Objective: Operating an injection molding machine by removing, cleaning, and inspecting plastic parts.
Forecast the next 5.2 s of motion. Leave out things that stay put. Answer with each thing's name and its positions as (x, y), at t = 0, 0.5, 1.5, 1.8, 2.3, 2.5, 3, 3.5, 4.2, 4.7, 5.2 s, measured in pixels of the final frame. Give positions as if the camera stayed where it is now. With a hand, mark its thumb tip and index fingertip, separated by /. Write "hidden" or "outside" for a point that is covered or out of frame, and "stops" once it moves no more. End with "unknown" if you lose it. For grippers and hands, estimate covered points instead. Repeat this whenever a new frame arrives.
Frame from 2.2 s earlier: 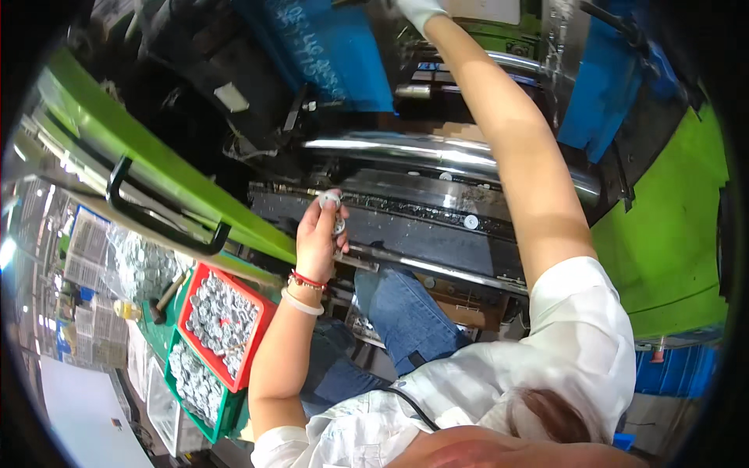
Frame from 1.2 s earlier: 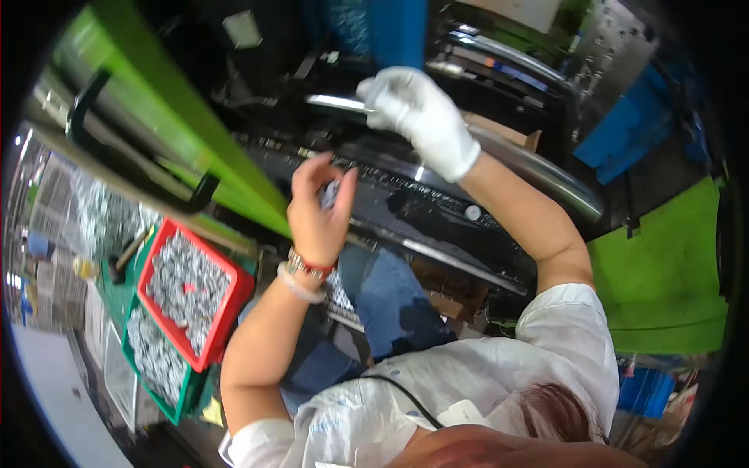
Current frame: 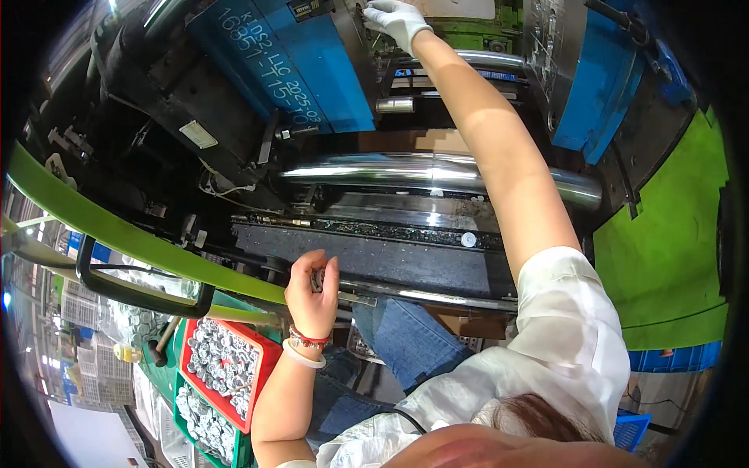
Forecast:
handful of small metal discs: (317, 280) (324, 282) hidden hidden (312, 279) (318, 274) (322, 270) (345, 275) (324, 285) (322, 292) (330, 290)
small round metal disc: hidden hidden hidden hidden hidden hidden hidden hidden (315, 269) (315, 240) hidden
left hand: (334, 262)/(320, 253) (340, 266)/(329, 257) (350, 254)/(338, 246) (348, 257)/(336, 246) (325, 256)/(320, 249) (295, 249)/(307, 240) (344, 251)/(329, 245) (360, 258)/(356, 253) (276, 244)/(315, 231) (306, 244)/(323, 256) (309, 244)/(332, 236)
right hand: (366, 10)/(364, 6) (360, 11)/(365, 3) (387, 4)/(380, 2) (392, 0)/(377, 9) (365, 20)/(355, 40) (307, 242)/(289, 216) (283, 210)/(271, 179) (273, 217)/(274, 204) (320, 262)/(309, 254) (322, 249)/(306, 228) (348, 102)/(344, 90)

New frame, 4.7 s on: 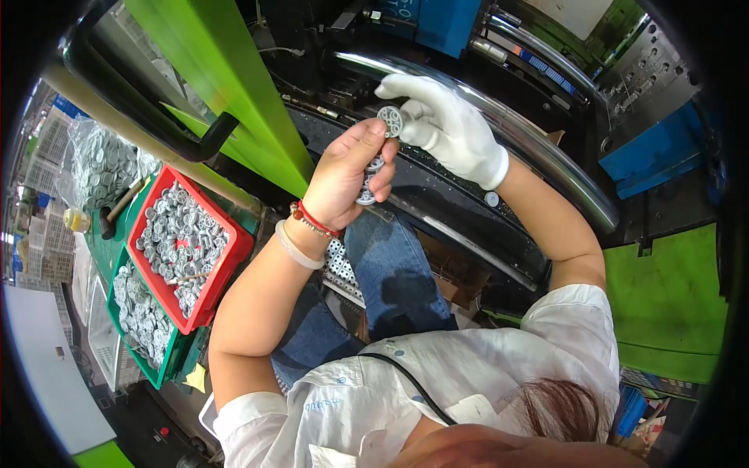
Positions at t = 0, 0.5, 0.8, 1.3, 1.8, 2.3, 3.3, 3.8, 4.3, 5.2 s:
right hand: (396, 133)/(384, 103) (477, 20)/(471, 9) outside outside outside outside outside (497, 1)/outside outside (377, 111)/(386, 109)

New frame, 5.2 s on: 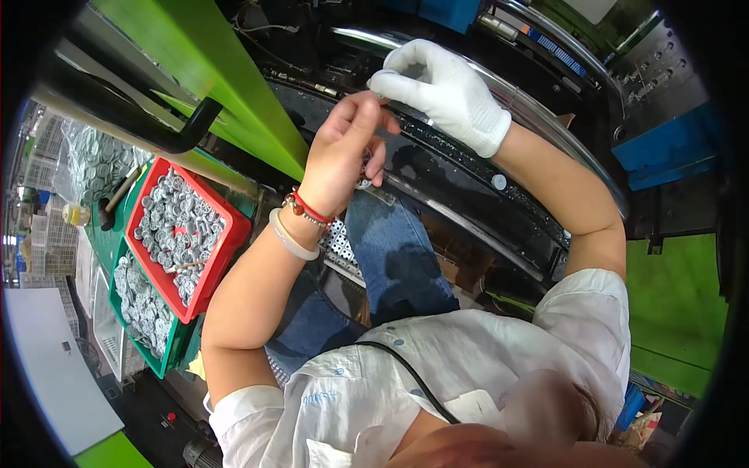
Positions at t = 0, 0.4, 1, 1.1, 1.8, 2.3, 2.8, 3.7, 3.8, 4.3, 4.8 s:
left hand: (359, 94)/(392, 102) (360, 90)/(384, 121) (378, 109)/(404, 109) (376, 111)/(403, 113) (363, 109)/(389, 118) (365, 111)/(389, 119) (356, 112)/(382, 122) (357, 115)/(384, 123) unknown
right hand: (375, 89)/(386, 86) (387, 91)/(375, 77) outside outside outside outside outside outside outside outside (455, 9)/outside

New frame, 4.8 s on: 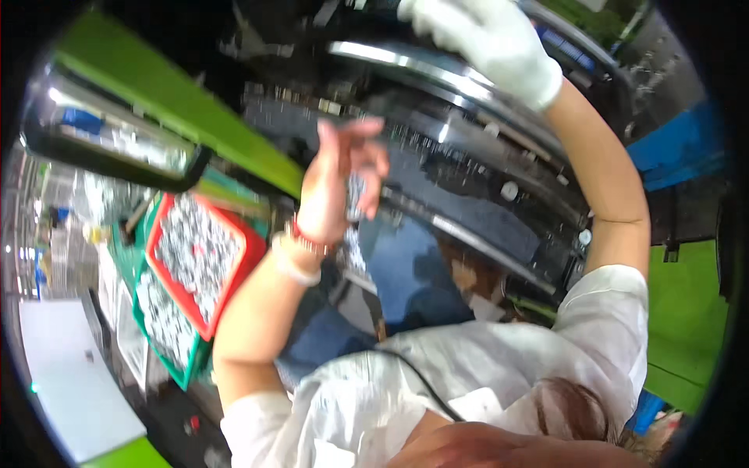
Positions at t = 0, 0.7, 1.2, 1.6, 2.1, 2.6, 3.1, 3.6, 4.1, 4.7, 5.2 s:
small round metal disc: hidden (354, 169) (359, 119) (418, 0) hidden hidden hidden hidden hidden hidden hidden
left hand: (318, 124)/(379, 130) (322, 114)/(379, 128) (341, 118)/(368, 146) (333, 120)/(379, 129) (321, 123)/(371, 133) (325, 124)/(376, 135) (326, 125)/(375, 137) (325, 123)/(369, 132) (334, 122)/(369, 118) (377, 139)/(382, 123) (367, 136)/(374, 124)
right hand: (439, 17)/(427, 8) (363, 166)/(369, 152) (367, 121)/(353, 105) (429, 4)/outside outside outside outside (432, 12)/outside (377, 151)/(368, 146) (396, 144)/(379, 117) (390, 145)/(368, 112)

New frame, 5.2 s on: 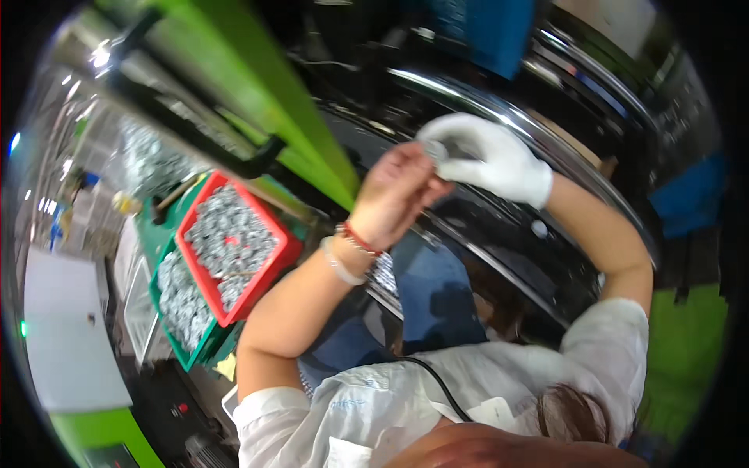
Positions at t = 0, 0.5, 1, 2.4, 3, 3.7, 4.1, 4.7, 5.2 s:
left hand: (422, 159)/(429, 149) (424, 158)/(433, 153) (426, 159)/(442, 170) (409, 157)/(437, 156) (408, 158)/(437, 157) (408, 158)/(437, 158) (412, 159)/(439, 159) (413, 163)/(440, 162) (424, 167)/(447, 167)
right hand: (442, 171)/(426, 138) (442, 169)/(429, 137) (447, 169)/(433, 139) outside outside outside outside outside outside

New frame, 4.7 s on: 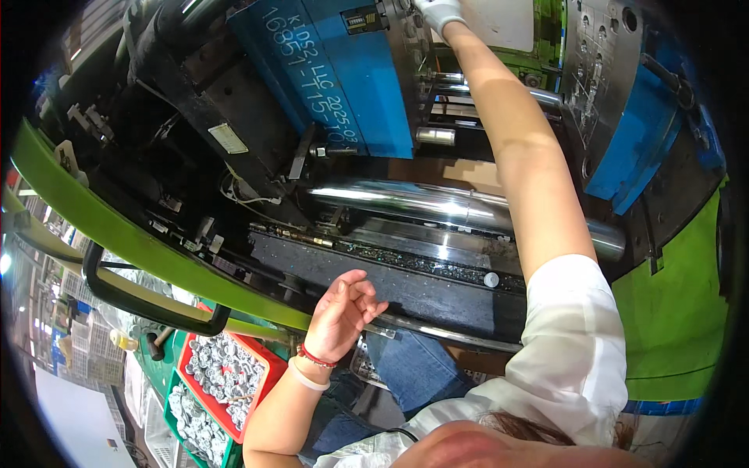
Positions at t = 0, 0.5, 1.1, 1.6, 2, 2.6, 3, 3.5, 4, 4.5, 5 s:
large perforated metal disc: hidden hidden hidden hidden hidden hidden hidden (275, 393) (296, 364) (294, 376) (322, 337)
handful of large metal discs: hidden hidden hidden hidden hidden (204, 411) (190, 422) (277, 417) (239, 392) (269, 383) (313, 367)
left hand: (338, 284)/(362, 272) (349, 283)/(371, 273) (373, 310)/(387, 289) (204, 403)/(204, 396) (228, 412)/(211, 402) (206, 413)/(199, 410) (190, 418)/(195, 418) (279, 407)/(290, 406) (239, 402)/(253, 402) (202, 415)/(207, 413) (325, 352)/(336, 356)
right hand: outside (435, 15)/outside (494, 49)/(480, 40) (380, 299)/(363, 303) (343, 361)/(340, 359) (374, 336)/(365, 340) (376, 336)/(366, 341) (279, 389)/(269, 368) (304, 360)/(298, 359) (303, 369)/(301, 372) (340, 347)/(331, 330)

